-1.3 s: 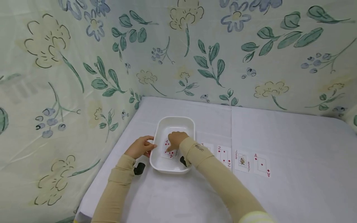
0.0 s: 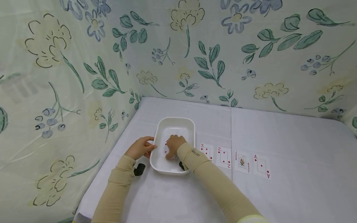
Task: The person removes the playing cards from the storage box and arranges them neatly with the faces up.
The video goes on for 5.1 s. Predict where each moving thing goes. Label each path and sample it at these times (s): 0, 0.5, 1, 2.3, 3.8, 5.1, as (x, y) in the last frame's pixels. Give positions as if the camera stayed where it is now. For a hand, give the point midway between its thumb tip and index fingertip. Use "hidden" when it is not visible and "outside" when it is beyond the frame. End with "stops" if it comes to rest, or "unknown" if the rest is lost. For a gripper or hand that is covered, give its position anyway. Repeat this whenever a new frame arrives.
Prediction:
four of diamonds card: (168, 148) (166, 147) (168, 142) (235, 134) (282, 169) (284, 172)
right hand: (172, 153) (171, 151) (172, 146) (238, 134) (283, 167) (178, 142)

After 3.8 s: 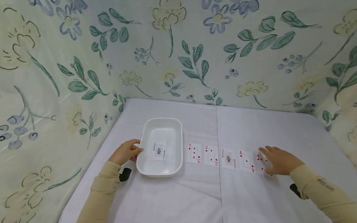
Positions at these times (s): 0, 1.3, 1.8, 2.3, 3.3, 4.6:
black-and-white joker card: (159, 151) (159, 151) (160, 152) (160, 151) (163, 155) (271, 154)
right hand: (265, 161) (165, 144) (160, 153) (162, 157) (162, 157) (272, 156)

